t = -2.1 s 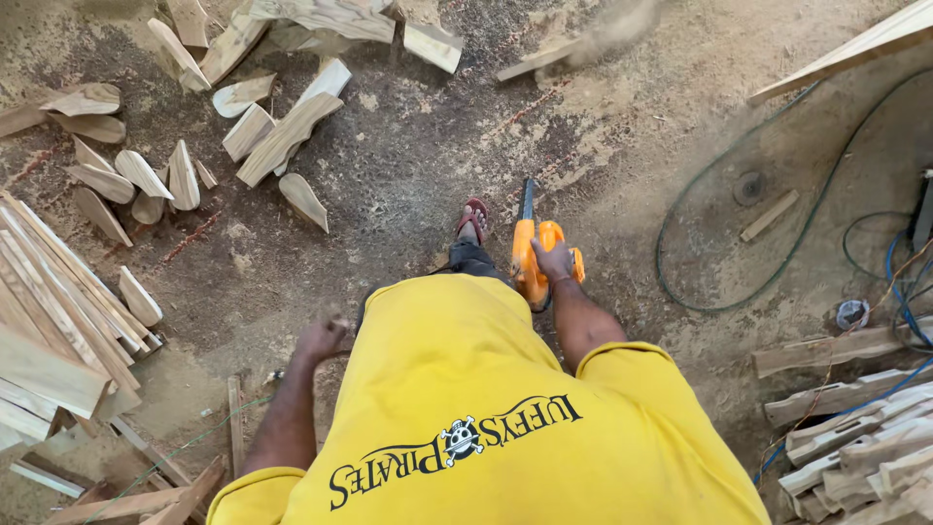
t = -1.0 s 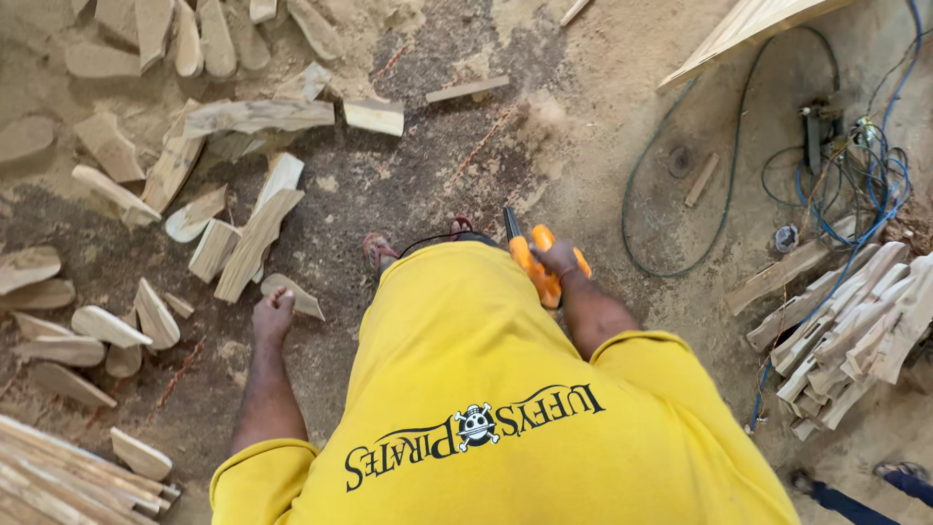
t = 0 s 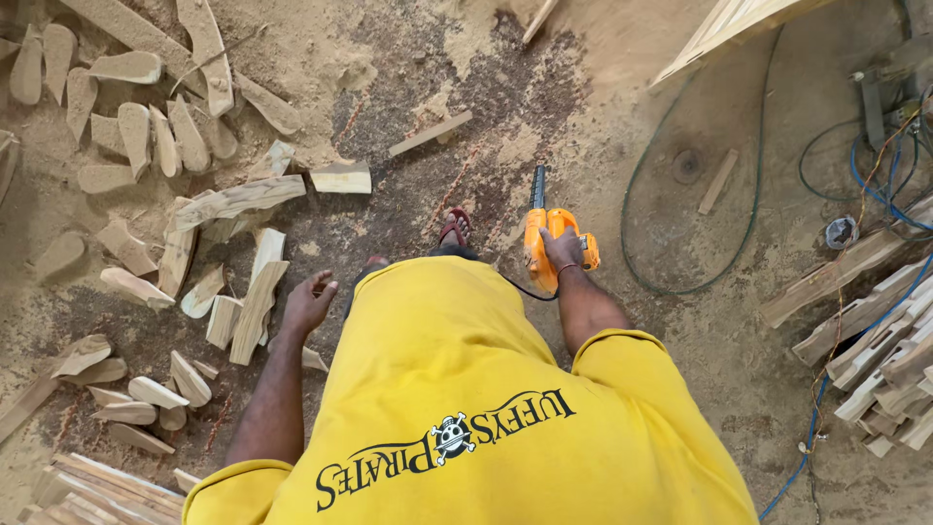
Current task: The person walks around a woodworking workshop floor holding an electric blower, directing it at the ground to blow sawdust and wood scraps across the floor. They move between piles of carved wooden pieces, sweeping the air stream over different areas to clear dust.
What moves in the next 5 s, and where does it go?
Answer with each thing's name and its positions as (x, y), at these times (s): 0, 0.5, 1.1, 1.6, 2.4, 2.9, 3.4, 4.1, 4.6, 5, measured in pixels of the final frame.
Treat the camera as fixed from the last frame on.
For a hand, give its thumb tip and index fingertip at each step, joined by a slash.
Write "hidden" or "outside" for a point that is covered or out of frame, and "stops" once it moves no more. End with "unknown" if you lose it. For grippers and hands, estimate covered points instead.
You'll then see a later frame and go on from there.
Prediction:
orange electric blower: (548, 245) (542, 206) (561, 152) (547, 102) (524, 55) (539, 54) (567, 29) outside outside (606, 44)
left hand: (338, 283)/(329, 270) (351, 247)/(340, 238) (337, 68)/(330, 64) (343, 163)/(330, 164) (411, 242)/(393, 243) (424, 243)/(409, 242) (435, 253)/(421, 256) (478, 230)/(463, 236) (476, 213)/(460, 218) (462, 215)/(446, 218)
right hand: (532, 223)/(564, 223) (533, 177)/(562, 188) (549, 125)/(574, 140) (527, 78)/(559, 74) (510, 6)/(519, 26) outside/(541, 19) outside/(568, 0) outside outside outside/(611, 17)

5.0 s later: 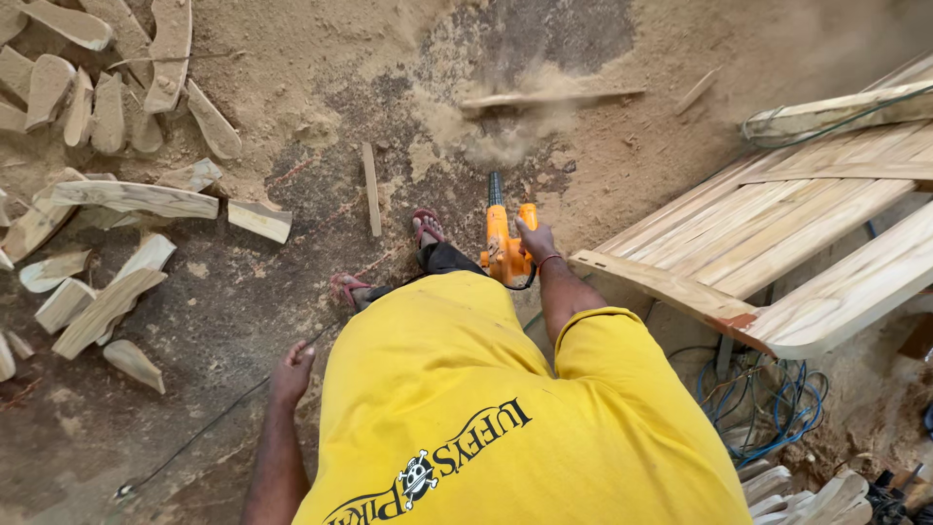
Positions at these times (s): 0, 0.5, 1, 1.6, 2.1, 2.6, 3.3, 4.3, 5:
orange electric blower: (504, 248) (524, 238) (543, 224) (528, 296) (557, 274) (559, 257) (567, 235) (482, 383) (542, 349)
left hand: (318, 343)/(308, 334) (315, 363)/(305, 353) (327, 368)/(316, 358) (315, 344)/(304, 332) (300, 339)/(288, 324) (297, 349)/(284, 336) (306, 345)/(294, 331) (277, 362)/(271, 343) (299, 394)/(291, 376)
right hand: (510, 209)/(519, 226) (526, 208)/(543, 224) (547, 193)/(570, 206) (520, 268)/(537, 281) (565, 246)/(589, 261) (573, 232)/(587, 247) (587, 212)/(591, 227) (493, 367)/(498, 381) (558, 327)/(561, 337)

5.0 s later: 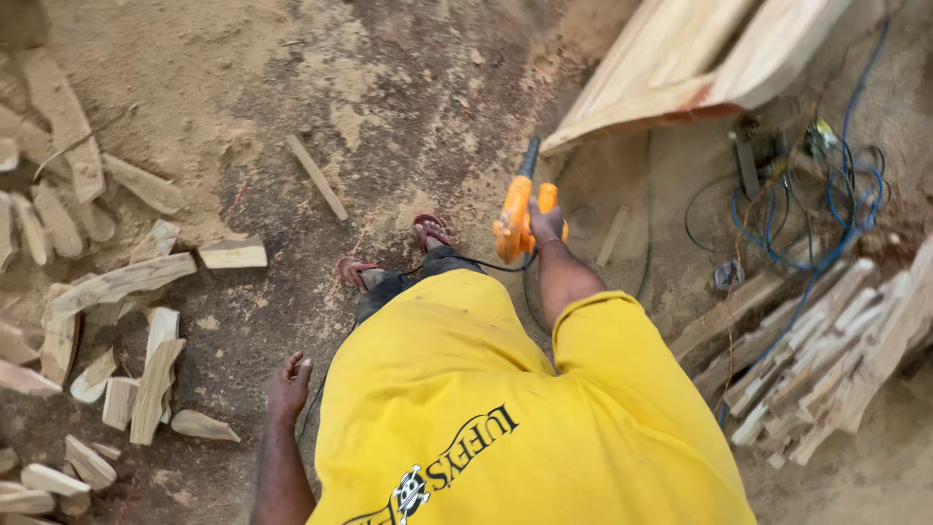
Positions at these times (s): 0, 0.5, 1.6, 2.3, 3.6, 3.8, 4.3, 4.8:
orange electric blower: (520, 219) (535, 200) (530, 152) (497, 192) (380, 199) (345, 224) (241, 331) (207, 267)
left hand: (312, 358)/(301, 347) (333, 367)/(323, 359) (370, 353)/(355, 347) (398, 355)/(386, 349) (386, 377)/(381, 375) (355, 383)/(350, 379) (295, 452)/(293, 449) (327, 433)/(328, 434)
right hand: (524, 188)/(535, 199) (544, 169)/(560, 184) (532, 111)/(542, 127) (485, 138)/(493, 163) (348, 169)/(372, 177) (309, 187)/(336, 202) (200, 291)/(224, 304) (144, 228)/(189, 240)

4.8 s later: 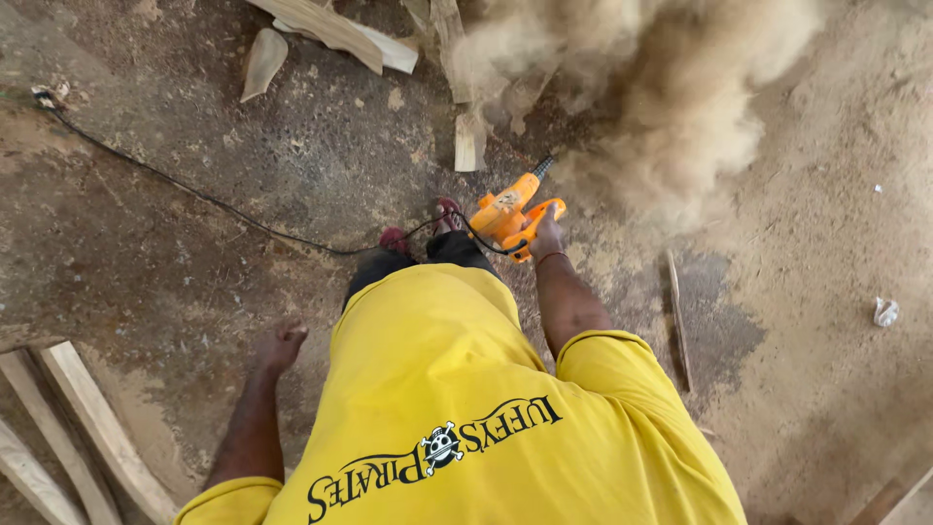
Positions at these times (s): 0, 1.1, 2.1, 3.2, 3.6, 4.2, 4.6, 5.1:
orange electric blower: (510, 216) (570, 195) (579, 229) (459, 146) (414, 120) (392, 146) (418, 151) (449, 139)
left hand: (317, 316)/(306, 304) (318, 284)/(308, 272) (323, 277)/(313, 266) (318, 299)/(311, 295) (257, 267)/(252, 259) (254, 290)/(246, 283) (284, 290)/(275, 281) (309, 324)/(300, 317)
right hand: (562, 184)/(535, 201) (623, 179)/(596, 186) (628, 210)/(601, 227) (485, 95)/(480, 118) (447, 69)/(436, 99) (423, 93)/(411, 123) (445, 100)/(440, 125) (469, 80)/(463, 108)

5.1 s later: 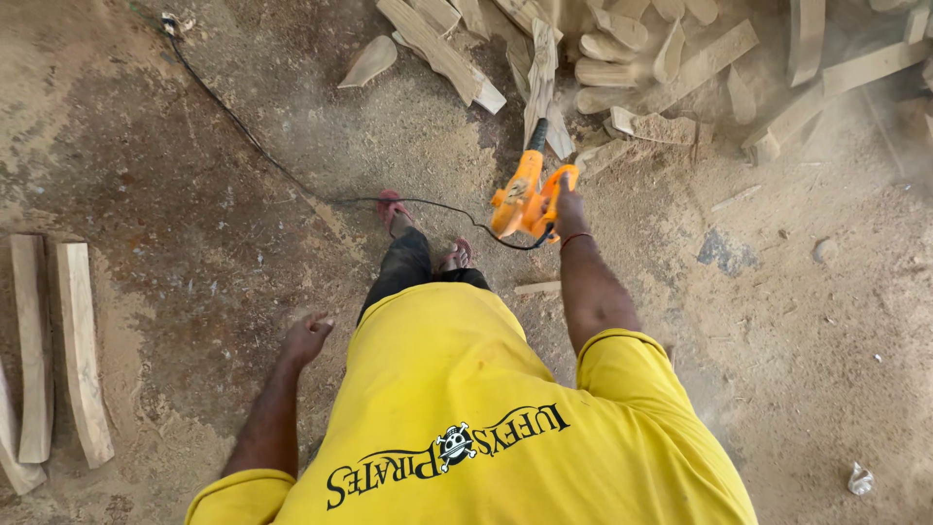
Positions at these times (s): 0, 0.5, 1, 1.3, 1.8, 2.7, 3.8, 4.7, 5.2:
orange electric blower: (528, 197) (561, 178) (577, 119) (587, 78) (647, 10) (719, 4) (730, 148) (721, 221) (777, 215)
left hand: (336, 318)/(327, 308) (351, 305)/(342, 295) (384, 199)/(376, 196) (394, 97)/(385, 98) (443, 178)/(426, 176) (523, 197)/(502, 197) (521, 197)/(502, 189) (516, 299)/(497, 289) (566, 311)/(544, 301)
right hand: (566, 155)/(549, 175) (596, 129)/(585, 150) (613, 73)/(603, 93) (628, 27)/(613, 50) outside outside (752, 105)/(743, 128) (757, 188)/(741, 206) (818, 179)/(800, 199)

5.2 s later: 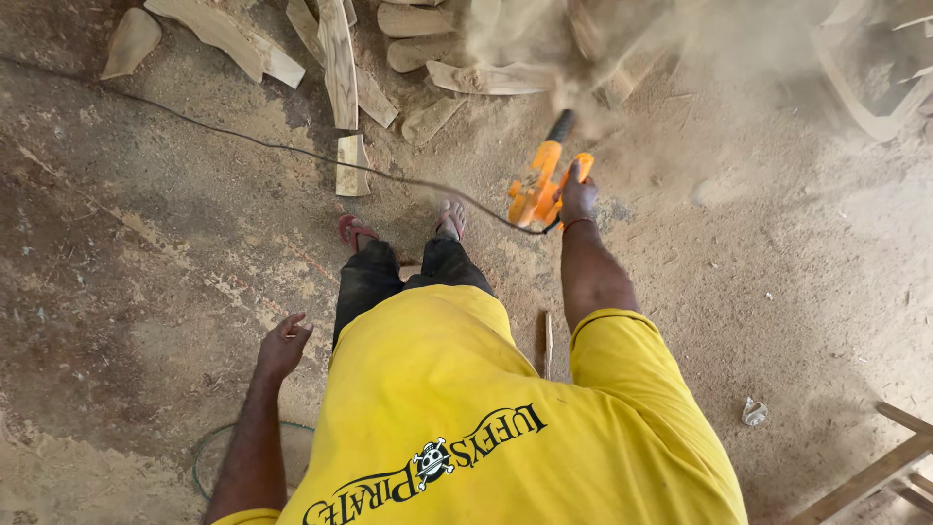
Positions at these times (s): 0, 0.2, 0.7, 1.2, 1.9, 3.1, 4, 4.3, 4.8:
orange electric blower: (542, 187) (564, 171) (567, 132) (565, 115) (549, 96) (524, 112) (492, 210) (451, 200) (396, 204)
left hand: (315, 322)/(304, 309) (314, 324)/(303, 312) (316, 328)/(304, 317) (324, 331)/(310, 318) (324, 326)/(310, 317) (335, 345)/(322, 337) (326, 322)/(316, 310) (295, 318)/(290, 305) (266, 342)/(260, 333)
right hand: (574, 142)/(567, 165) (602, 125)/(589, 146) (612, 80)/(596, 103) (603, 64)/(591, 91) (586, 30)/(575, 59) (557, 44)/(544, 71) (510, 160)/(509, 179) (468, 149)/(467, 171) (408, 156)/(411, 175)

